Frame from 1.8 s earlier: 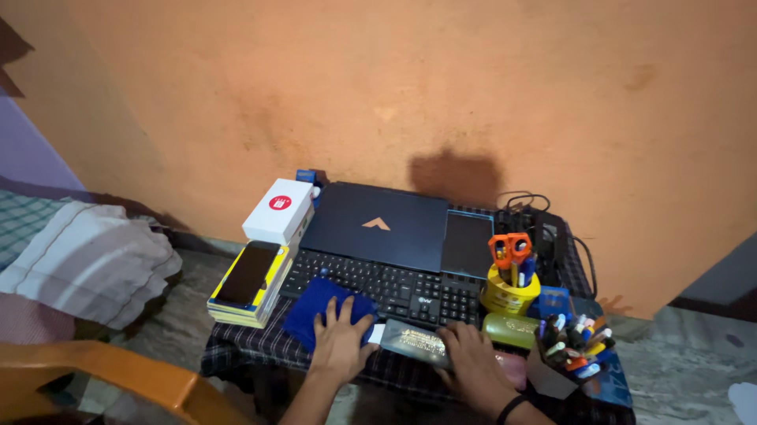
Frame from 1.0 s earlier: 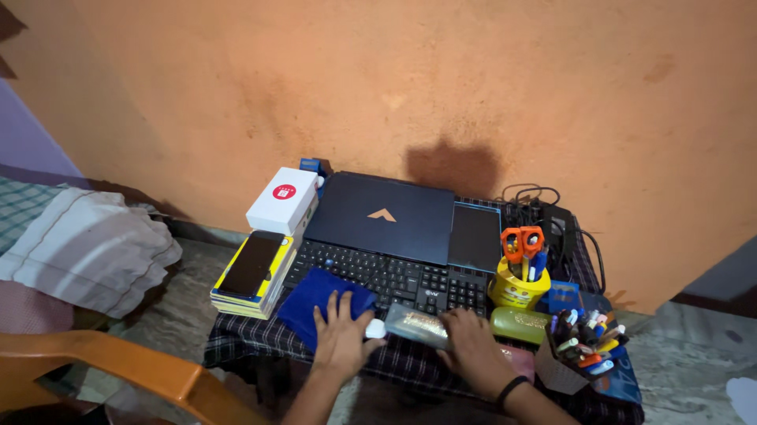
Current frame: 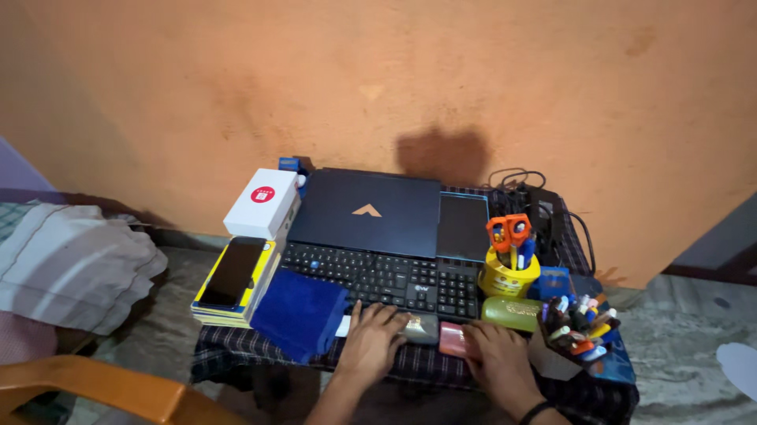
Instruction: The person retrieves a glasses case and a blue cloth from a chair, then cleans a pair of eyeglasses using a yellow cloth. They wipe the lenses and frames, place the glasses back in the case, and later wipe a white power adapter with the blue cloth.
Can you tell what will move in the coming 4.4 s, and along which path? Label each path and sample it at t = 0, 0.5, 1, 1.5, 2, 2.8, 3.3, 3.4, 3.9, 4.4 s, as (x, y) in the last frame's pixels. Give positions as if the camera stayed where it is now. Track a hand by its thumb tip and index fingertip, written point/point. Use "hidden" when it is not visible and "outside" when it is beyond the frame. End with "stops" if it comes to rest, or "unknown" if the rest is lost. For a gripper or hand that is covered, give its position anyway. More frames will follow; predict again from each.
blue cloth: (300, 314) (300, 314) (300, 314) (296, 301) (307, 286) (305, 322) (259, 357) (255, 357) (309, 360) (420, 398)
pink glasses case: (464, 341) (465, 336) (471, 334) (484, 332) stops
white earbuds case: (343, 326) (343, 326) (343, 326) (343, 326) (343, 326) (321, 326) (312, 326) hidden hidden hidden
left hand: (405, 339)/(408, 316) (392, 337)/(406, 315) (371, 320)/(353, 278) (315, 322)/(315, 290) (280, 295)/(272, 267) (292, 317)/(294, 308) (259, 349)/(230, 338) (257, 350)/(227, 341) (352, 387)/(327, 341) (427, 371)/(393, 328)
right hand: (469, 357)/(464, 323) (473, 353)/(466, 320) (467, 363)/(464, 325) (416, 395)/(406, 369) (369, 344)/(366, 316) (295, 365)/(285, 333) (338, 338)/(324, 321) (333, 329)/(324, 320) (331, 341)/(329, 335) (411, 354)/(409, 325)

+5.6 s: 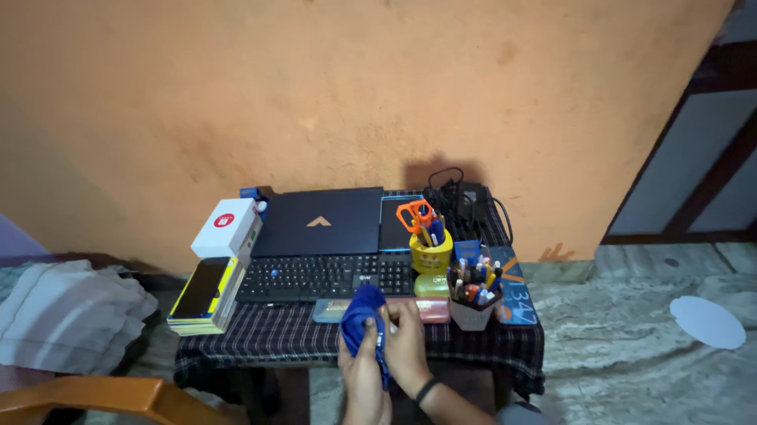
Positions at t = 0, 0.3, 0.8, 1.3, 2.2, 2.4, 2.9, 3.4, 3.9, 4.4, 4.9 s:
blue cloth: (363, 319) (386, 311) (389, 306) (371, 316) (373, 313) (361, 305) (363, 295) (384, 292) (364, 266) (428, 229) (428, 225)
white earbuds case: hidden hidden hidden (407, 315) (401, 290) (392, 325) (395, 317) (405, 318) (415, 319) (536, 232) (501, 235)
left hand: (370, 325)/(366, 314) (404, 332)/(386, 304) (409, 334)/(395, 300) (385, 315)/(363, 294) (396, 331)/(376, 300) (384, 318)/(364, 294) (377, 311)/(357, 290) (397, 337)/(391, 289) (367, 286)/(349, 257) (422, 275)/(415, 234) (418, 276)/(408, 241)
right hand: (382, 314)/(386, 320) (409, 295)/(384, 301) (416, 294)/(395, 292) (416, 294)/(410, 284) (407, 290)/(393, 279) (396, 314)/(388, 299) (404, 302)/(386, 292) (413, 298)/(390, 295) (425, 297)/(407, 302) (541, 226)/(534, 217) (497, 241)/(502, 226)

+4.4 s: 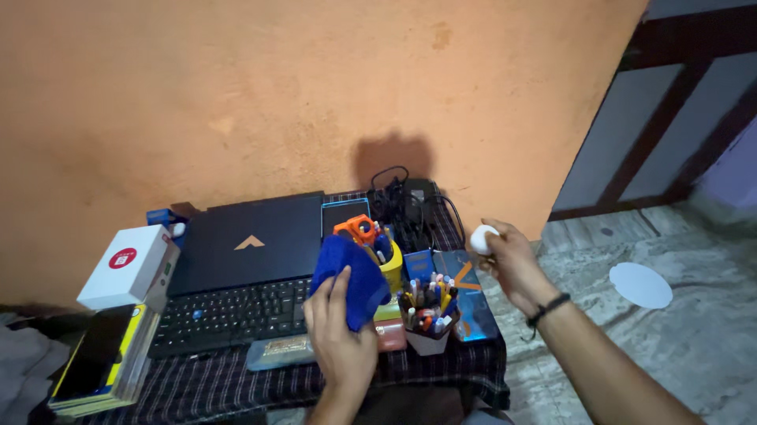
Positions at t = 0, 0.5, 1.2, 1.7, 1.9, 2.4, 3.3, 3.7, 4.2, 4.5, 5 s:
blue cloth: (350, 280) (355, 262) (392, 221) (360, 251) (336, 266) (312, 288) outside hidden hidden hidden hidden
white earbuds case: (484, 240) (447, 237) (444, 238) (445, 237) (446, 236) (425, 235) hidden hidden hidden hidden hidden
left hand: (358, 316)/(344, 270) (356, 310)/(340, 272) (391, 286)/(375, 244) (363, 310)/(336, 276) (340, 314)/(312, 286) (327, 323)/(326, 280) outside outside outside outside outside
right hand: (488, 233)/(480, 221) (445, 244)/(448, 226) (441, 247)/(446, 230) (442, 247)/(450, 231) (444, 246)/(456, 225) (446, 273)/(443, 259) outside outside outside outside outside

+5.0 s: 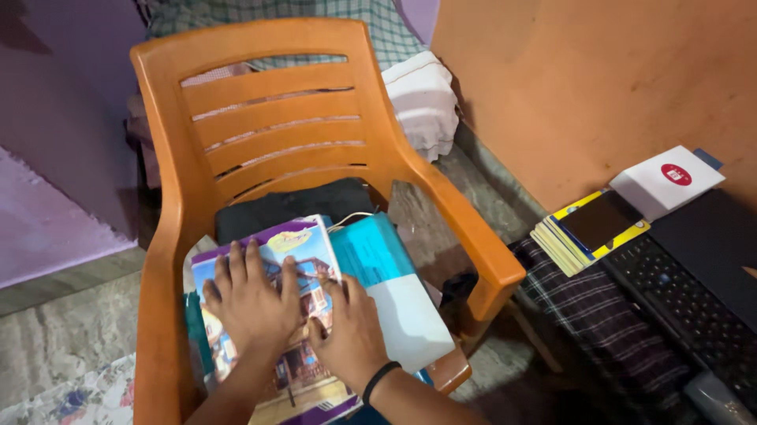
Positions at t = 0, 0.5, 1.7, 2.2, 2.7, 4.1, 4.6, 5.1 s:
white power adapter: hidden hidden (374, 237) hidden hidden hidden (441, 262) (504, 176)
white charging cable: (351, 218) (351, 218) (351, 218) (363, 218) (357, 200) (360, 216) (421, 220) (502, 108)
notebook with house picture cover: (278, 325) (285, 310) (301, 336) (288, 334) (284, 320) (285, 337) (288, 328) (297, 332)
teal and white folder: (390, 289) (390, 289) (408, 318) (401, 299) (406, 301) (405, 300) (418, 304) (418, 304)
left hand: (288, 263)/(249, 242) (287, 260)/(253, 241) (290, 292)/(204, 279) (317, 304)/(263, 270) (316, 301)/(263, 265) (327, 303)/(310, 260) (370, 278)/(350, 234) (378, 274)/(351, 238)
right hand: (313, 322)/(323, 276) (339, 220)/(337, 215) (406, 289)/(427, 283) (410, 244)/(406, 247) (383, 259)/(381, 261) (401, 253)/(396, 256) (429, 237)/(436, 231) (492, 131)/(497, 131)

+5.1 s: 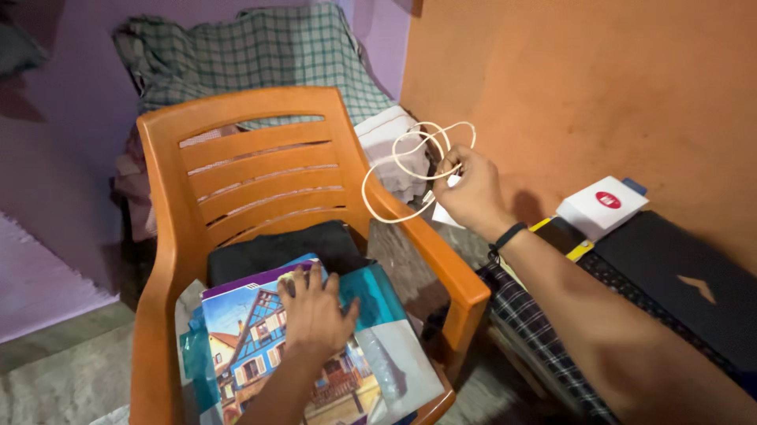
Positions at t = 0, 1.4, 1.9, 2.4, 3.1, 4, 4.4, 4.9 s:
blue cloth: hidden outside outside outside (672, 273) (646, 315) outside outside
white power adapter: (450, 210) outside outside outside outside outside outside outside
white charging cable: (416, 162) (703, 398) outside outside outside (691, 353) (717, 347) (717, 347)
notebook with house picture cover: (284, 352) (396, 352) stops
left hand: (356, 302)/(332, 271) outside outside outside/(751, 385) (729, 280)/(703, 260) (704, 320)/(682, 299) outside outside
right hand: (439, 176)/(443, 176) outside outside outside outside outside outside outside

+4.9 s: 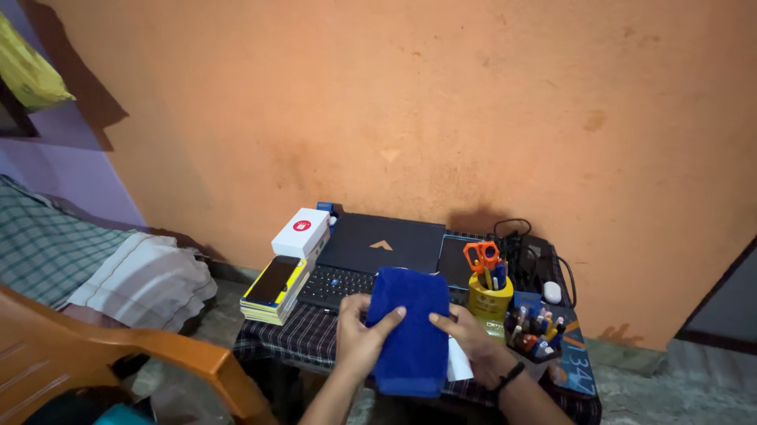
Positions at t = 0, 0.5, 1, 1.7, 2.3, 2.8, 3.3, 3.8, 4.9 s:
blue cloth: (409, 331) (385, 317) (397, 335) (395, 338) (413, 326) (417, 321) (417, 317) (409, 301) (431, 318)
white power adapter: (458, 360) (430, 347) (418, 333) (402, 313) (423, 344) (429, 340) (430, 323) (430, 307) hidden
left hand: (404, 307)/(388, 298) (388, 346)/(371, 316) (387, 376)/(388, 320) (389, 360)/(393, 317) (411, 352)/(407, 311) (418, 347)/(412, 306) (418, 330)/(413, 297) (423, 294)/(401, 272) (432, 324)/(420, 294)
right hand: (429, 313)/(416, 311) (442, 318)/(429, 327) (408, 311)/(396, 302) (413, 308)/(397, 302) (416, 318)/(403, 314) (425, 315)/(411, 313) (421, 304)/(406, 302) (432, 293)/(416, 284) (440, 310)/(421, 306)

